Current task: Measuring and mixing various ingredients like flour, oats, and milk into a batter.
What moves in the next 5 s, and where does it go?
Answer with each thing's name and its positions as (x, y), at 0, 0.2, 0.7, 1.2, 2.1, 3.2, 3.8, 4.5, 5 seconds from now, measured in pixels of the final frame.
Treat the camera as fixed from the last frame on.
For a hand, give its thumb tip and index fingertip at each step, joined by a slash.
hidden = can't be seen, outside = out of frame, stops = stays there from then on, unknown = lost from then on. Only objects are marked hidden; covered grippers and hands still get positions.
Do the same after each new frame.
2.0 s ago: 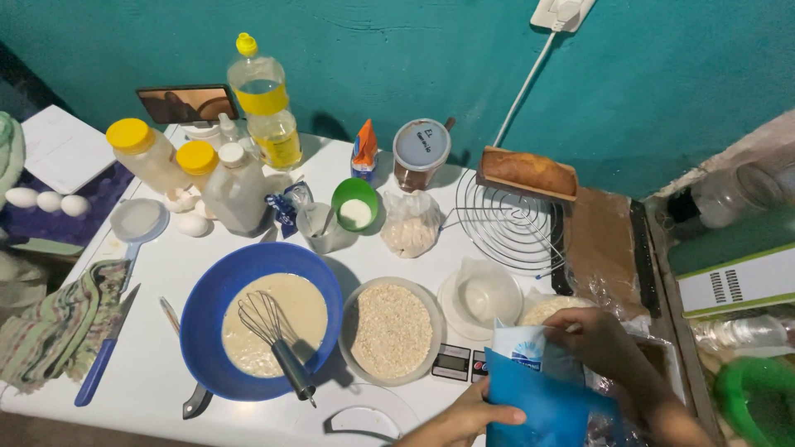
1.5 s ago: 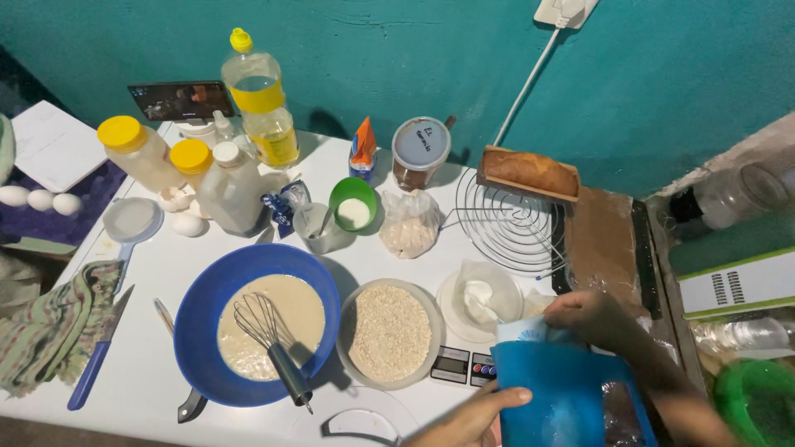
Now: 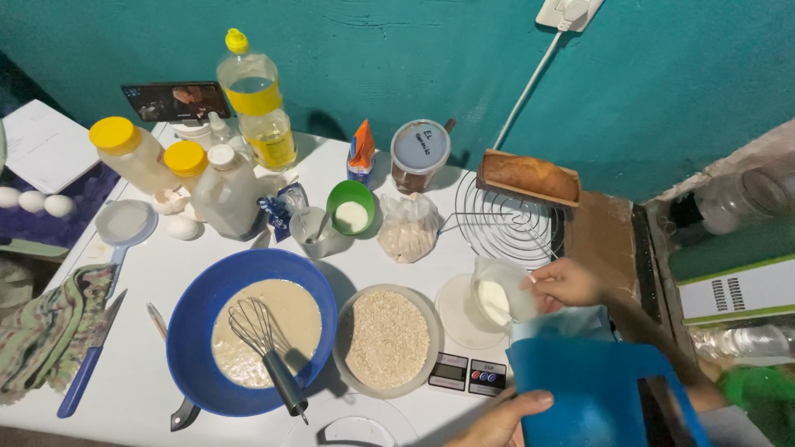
blue pitcher with milk bag: (586, 387) (614, 387) (690, 386) (708, 378) (713, 367) stops
clear plastic measuring cup: (502, 296) (512, 297) (543, 283) (552, 280) (549, 280) (549, 287) stops
left hand: (545, 396)/(559, 374) (568, 398)/(577, 372) (648, 400)/(630, 364) (674, 392)/(650, 377) (680, 383)/(664, 368) (683, 384)/(666, 363) (682, 383)/(670, 366) stops
right hand: (536, 289)/(522, 287) (548, 285)/(534, 286) (580, 264)/(562, 270) (592, 257)/(579, 266) (589, 258)/(578, 265) (589, 264)/(577, 271) (585, 266)/(572, 273) stops

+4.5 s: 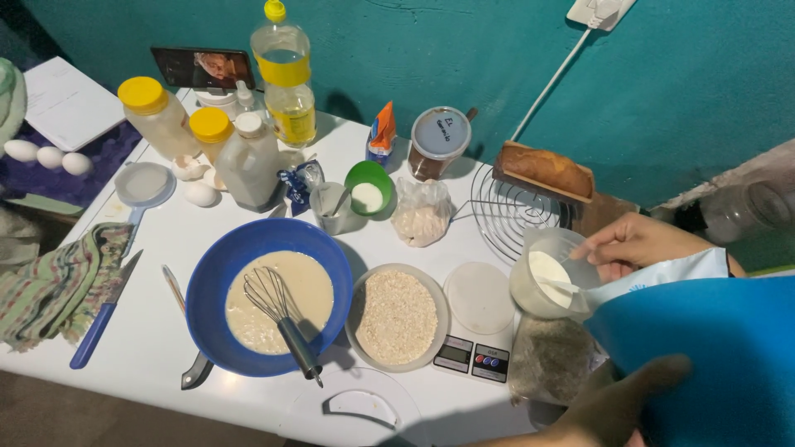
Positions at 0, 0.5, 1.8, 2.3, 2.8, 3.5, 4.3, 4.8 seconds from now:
blue pitcher with milk bag: (702, 348) (701, 348) (694, 365) hidden hidden (448, 400) (359, 251) (345, 113)
clear plastic measuring cup: (550, 273) (549, 273) (548, 275) (540, 281) (529, 294) (488, 299) (497, 303) (497, 303)
left hand: (677, 356)/(668, 350) (676, 357)/(669, 345) (670, 374)/(639, 351) unknown
right hand: (587, 254)/(575, 261) (587, 254)/(575, 261) (584, 257)/(570, 264) (581, 263)/(563, 266) (568, 277)/(551, 278) (522, 298)/(516, 298) (386, 268)/(389, 270) (343, 119)/(340, 129)

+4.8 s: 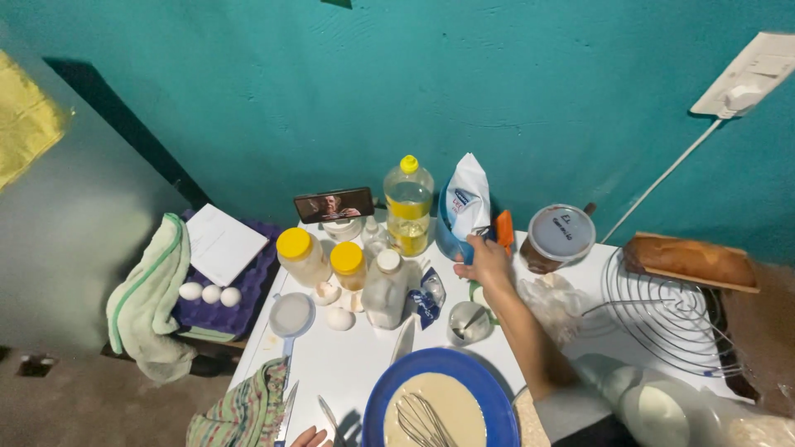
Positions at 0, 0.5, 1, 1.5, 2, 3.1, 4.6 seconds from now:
blue pitcher with milk bag: (462, 223) (453, 233) (442, 240) stops
wire whisk: (425, 425) (425, 425) outside outside outside outside outside
blue mixing bowl: (440, 407) (440, 407) (440, 407) (440, 407) (413, 441) outside outside
large chef's knife with black handle: (402, 344) (402, 344) outside (330, 416) (290, 420) stops
right hand: (471, 238)/(465, 244) (458, 254)/(463, 259) outside outside outside outside outside

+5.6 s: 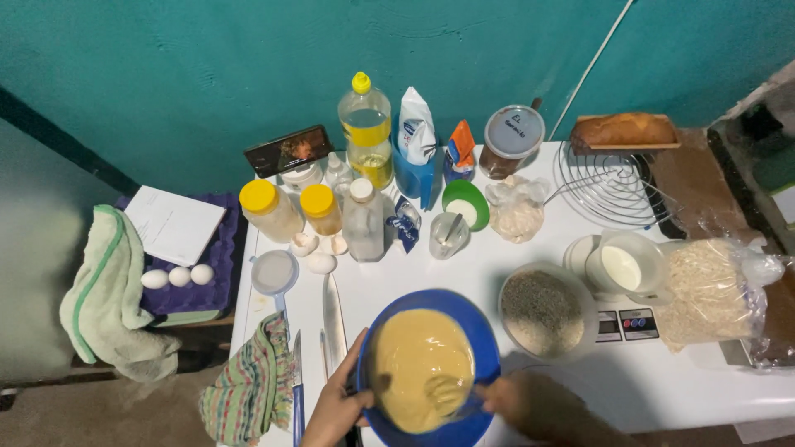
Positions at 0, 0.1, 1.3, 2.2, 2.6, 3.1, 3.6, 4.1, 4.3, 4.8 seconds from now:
wire whisk: (465, 396) (464, 355) (459, 370) (442, 386) (448, 344) (450, 337) (449, 335) (464, 336) (470, 375) (465, 368)
left hand: (372, 402)/(365, 330) (372, 401)/(365, 330) (372, 389)/(361, 320) (376, 391)/(361, 324) (376, 393)/(362, 324) (376, 389)/(366, 321) (377, 391)/(372, 321) (367, 387)/(375, 319) (361, 390)/(375, 325) (364, 381)/(373, 320)
right hand: (472, 396)/(470, 386) (480, 365)/(478, 355) (469, 382)/(465, 374) (458, 384)/(461, 383) (466, 367)/(463, 359) (468, 365)/(470, 362) (474, 371)/(472, 366) (478, 363)/(479, 361) (481, 380)/(474, 372) (477, 383)/(487, 383)

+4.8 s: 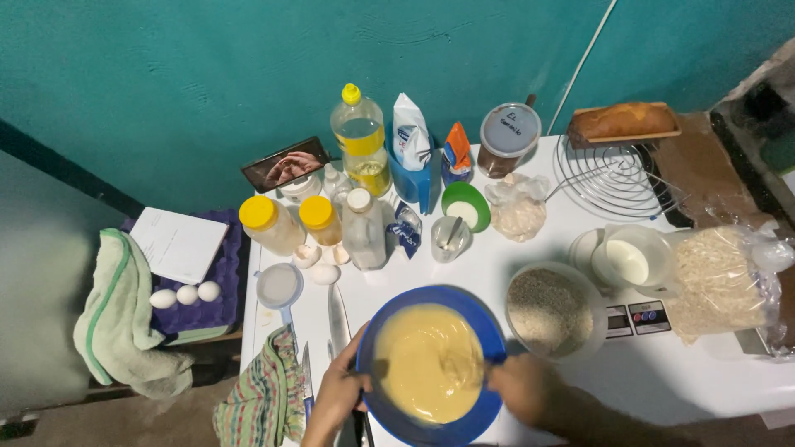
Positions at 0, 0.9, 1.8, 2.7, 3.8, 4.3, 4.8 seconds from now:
wire whisk: (472, 369) (438, 383) (466, 346) (454, 396) (407, 370) (415, 359) (422, 374)
blue mixing bowl: (431, 365) (437, 356) (442, 365) (441, 361) (431, 342) (423, 349) (421, 346)
left hand: (371, 389)/(375, 327) (373, 386)/(366, 322) (383, 383)/(380, 319) (384, 383)/(381, 317) (401, 404)/(403, 354) (427, 386)/(426, 365) (418, 383)/(410, 371)
right hand: (485, 383)/(495, 382) (459, 387)/(471, 393) (478, 378)/(473, 368) (472, 392)/(467, 379) (423, 416)/(418, 370) (483, 382)/(502, 358) (480, 378)/(485, 355)

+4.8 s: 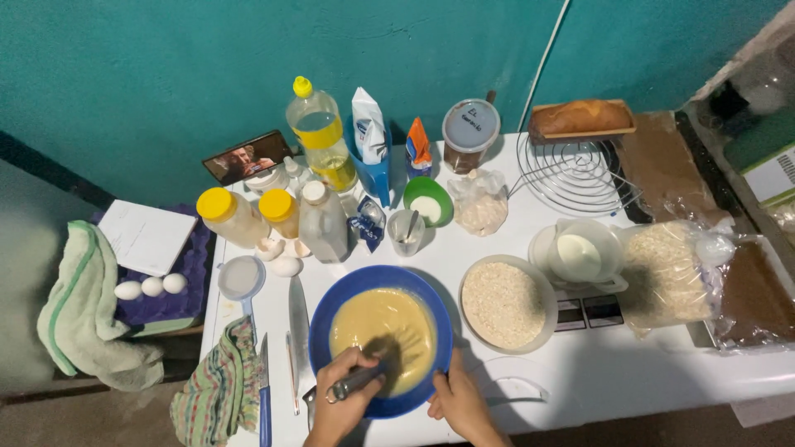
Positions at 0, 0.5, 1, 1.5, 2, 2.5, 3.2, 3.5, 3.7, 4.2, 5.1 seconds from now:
wire whisk: (373, 368) (346, 353) (346, 372) (374, 373) (351, 367) (369, 365) (347, 378) (336, 371) (363, 383) (368, 383) (343, 343)
blue mixing bowl: (381, 341) (382, 347) (386, 346) (387, 349) (381, 353) (383, 347) (386, 353) (388, 352) (390, 351) stops
left hand: (368, 376)/(361, 364) (358, 373)/(347, 361) (355, 376)/(346, 368) (368, 376)/(360, 365) (364, 372)/(355, 361) (369, 368)/(361, 357) (357, 384)/(352, 370) (355, 382)/(351, 368) (357, 382)/(352, 369) stops
right hand: (437, 373)/(445, 351) (440, 376)/(447, 352) (442, 376)/(449, 346) (445, 374)/(453, 350) (444, 377)/(452, 348) (442, 371)/(452, 345) (446, 374)/(455, 340) (448, 373)/(455, 341) (447, 370)/(457, 338) (446, 368)/(453, 343) (451, 369)/(455, 346)

